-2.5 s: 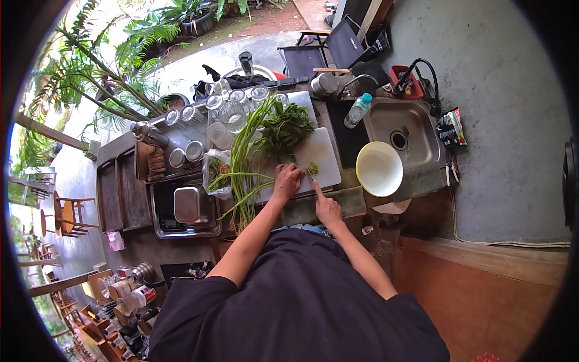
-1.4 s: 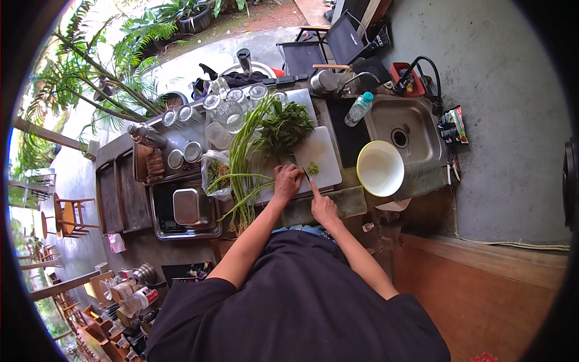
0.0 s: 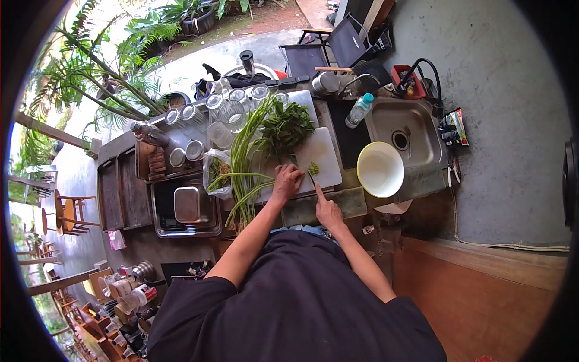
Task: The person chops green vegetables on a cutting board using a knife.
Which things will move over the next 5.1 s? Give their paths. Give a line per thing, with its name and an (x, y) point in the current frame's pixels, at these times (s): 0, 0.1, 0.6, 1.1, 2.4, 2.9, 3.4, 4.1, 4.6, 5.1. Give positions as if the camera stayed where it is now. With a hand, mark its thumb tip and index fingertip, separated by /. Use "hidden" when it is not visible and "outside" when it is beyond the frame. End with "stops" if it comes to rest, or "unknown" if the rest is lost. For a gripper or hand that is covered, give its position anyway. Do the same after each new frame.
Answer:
right hand: (319, 203)/(319, 180) (318, 202)/(318, 179) (317, 203)/(315, 182) (315, 201)/(314, 180) (312, 197)/(310, 174) (318, 202)/(317, 179) (317, 202)/(315, 181) (316, 203)/(314, 182) (310, 193)/(310, 170) (312, 199)/(311, 177)

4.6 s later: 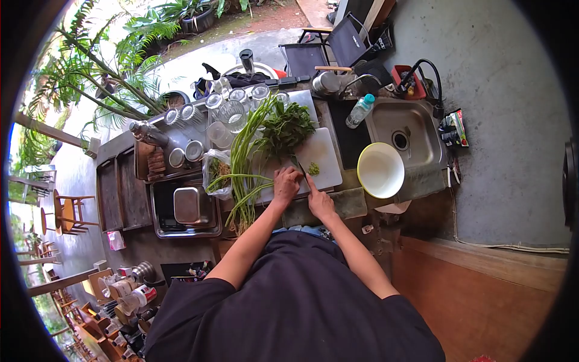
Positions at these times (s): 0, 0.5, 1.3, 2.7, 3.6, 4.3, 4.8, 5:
kitchen knife: (305, 175) (307, 180) (312, 185) hidden (305, 181) stops
right hand: (311, 193)/(310, 171) (312, 199)/(311, 177) (319, 205)/(315, 183) unknown

